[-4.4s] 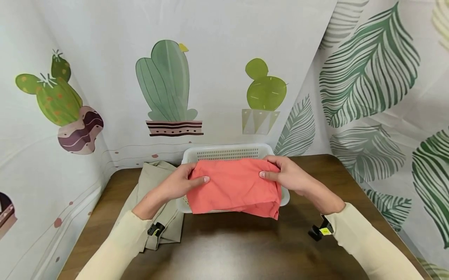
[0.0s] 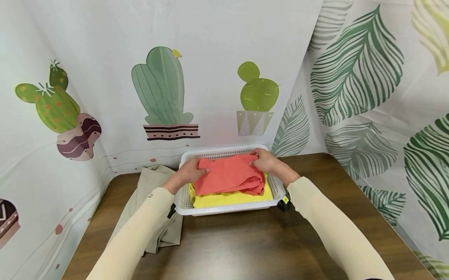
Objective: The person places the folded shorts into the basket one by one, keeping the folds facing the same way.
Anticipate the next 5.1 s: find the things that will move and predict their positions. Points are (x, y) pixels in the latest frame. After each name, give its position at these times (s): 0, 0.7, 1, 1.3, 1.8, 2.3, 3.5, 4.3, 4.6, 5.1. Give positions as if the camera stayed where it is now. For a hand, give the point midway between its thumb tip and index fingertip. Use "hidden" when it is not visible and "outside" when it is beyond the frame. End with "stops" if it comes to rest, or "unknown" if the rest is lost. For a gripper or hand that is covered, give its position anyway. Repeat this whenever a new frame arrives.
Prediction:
left hand: (209, 168) (207, 172) (207, 173) (207, 174) (206, 174) (204, 172) (195, 179) (182, 186) (174, 187) (164, 190)
right hand: (252, 160) (250, 159) (251, 158) (251, 158) (253, 159) (254, 164) (267, 174) (272, 185) (275, 190) (279, 196)

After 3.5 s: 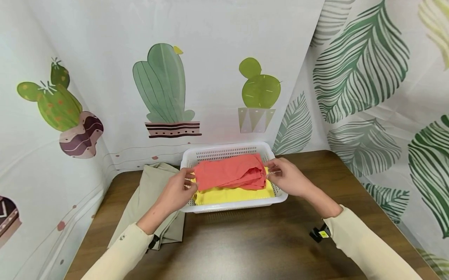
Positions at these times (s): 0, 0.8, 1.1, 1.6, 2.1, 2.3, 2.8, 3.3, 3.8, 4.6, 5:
khaki folded shorts: (150, 201) (150, 201) (150, 201) (150, 201) (150, 201) (150, 201) (150, 201) (158, 214) (159, 216) (157, 223) (156, 227)
left hand: (197, 177) (184, 184) (176, 185) (165, 188) (157, 191) (157, 190) (162, 190) (165, 192) (165, 194) (165, 198) (165, 201)
right hand: (269, 172) (274, 183) (277, 188) (281, 194) (282, 197) (283, 199) stops

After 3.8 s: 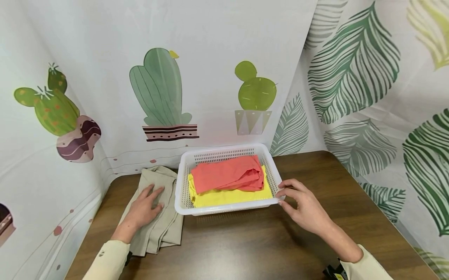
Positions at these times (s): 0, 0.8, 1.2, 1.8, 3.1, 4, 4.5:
khaki folded shorts: (156, 218) (154, 225) (153, 229) (153, 234) (156, 243) (159, 248) (161, 249)
left hand: (163, 196) (163, 201) (163, 204) (162, 209) (162, 221) (163, 231) (163, 236)

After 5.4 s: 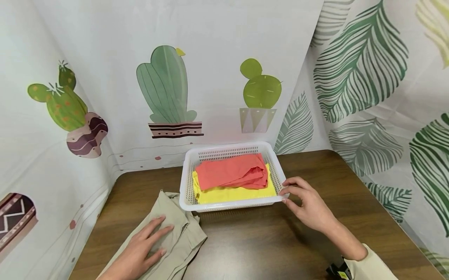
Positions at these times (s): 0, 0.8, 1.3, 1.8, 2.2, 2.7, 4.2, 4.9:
khaki folded shorts: (167, 246) (169, 250) (172, 253) (176, 258) (180, 259) (190, 262) (217, 259) (230, 259)
left hand: (170, 240) (175, 251) (178, 255) (181, 259) (187, 262) (197, 264) (226, 266) (239, 266)

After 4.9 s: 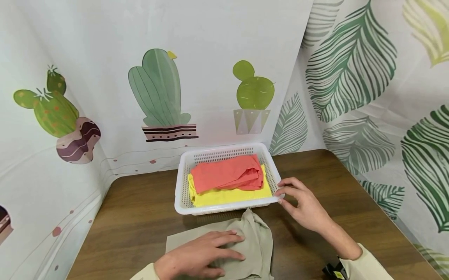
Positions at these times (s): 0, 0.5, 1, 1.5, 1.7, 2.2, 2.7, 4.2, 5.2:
khaki folded shorts: (226, 261) (234, 259) (238, 258) (240, 256) (241, 255) (242, 256) (237, 249) stops
left hand: (235, 268) (244, 266) (247, 264) (251, 262) (252, 261) (252, 262) (252, 262) (231, 254) (214, 248)
right hand: (281, 200) (280, 200) (280, 199) (280, 200) (280, 200) (280, 200) (280, 200) (286, 200) (289, 204)

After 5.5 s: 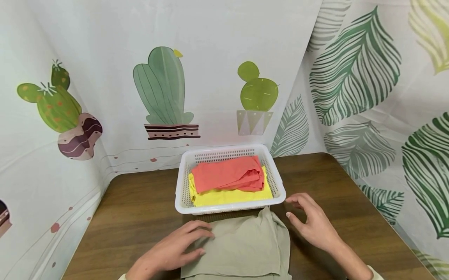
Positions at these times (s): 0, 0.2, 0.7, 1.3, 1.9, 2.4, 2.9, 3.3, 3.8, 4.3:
left hand: (210, 245) (207, 242) (204, 237) (205, 236) (203, 231) (205, 235) (210, 239) (212, 242) (214, 244) (216, 244)
right hand: (290, 209) (290, 210) (289, 212) (287, 213) (285, 216) (283, 218) (278, 220) (273, 221) (269, 223) (267, 231)

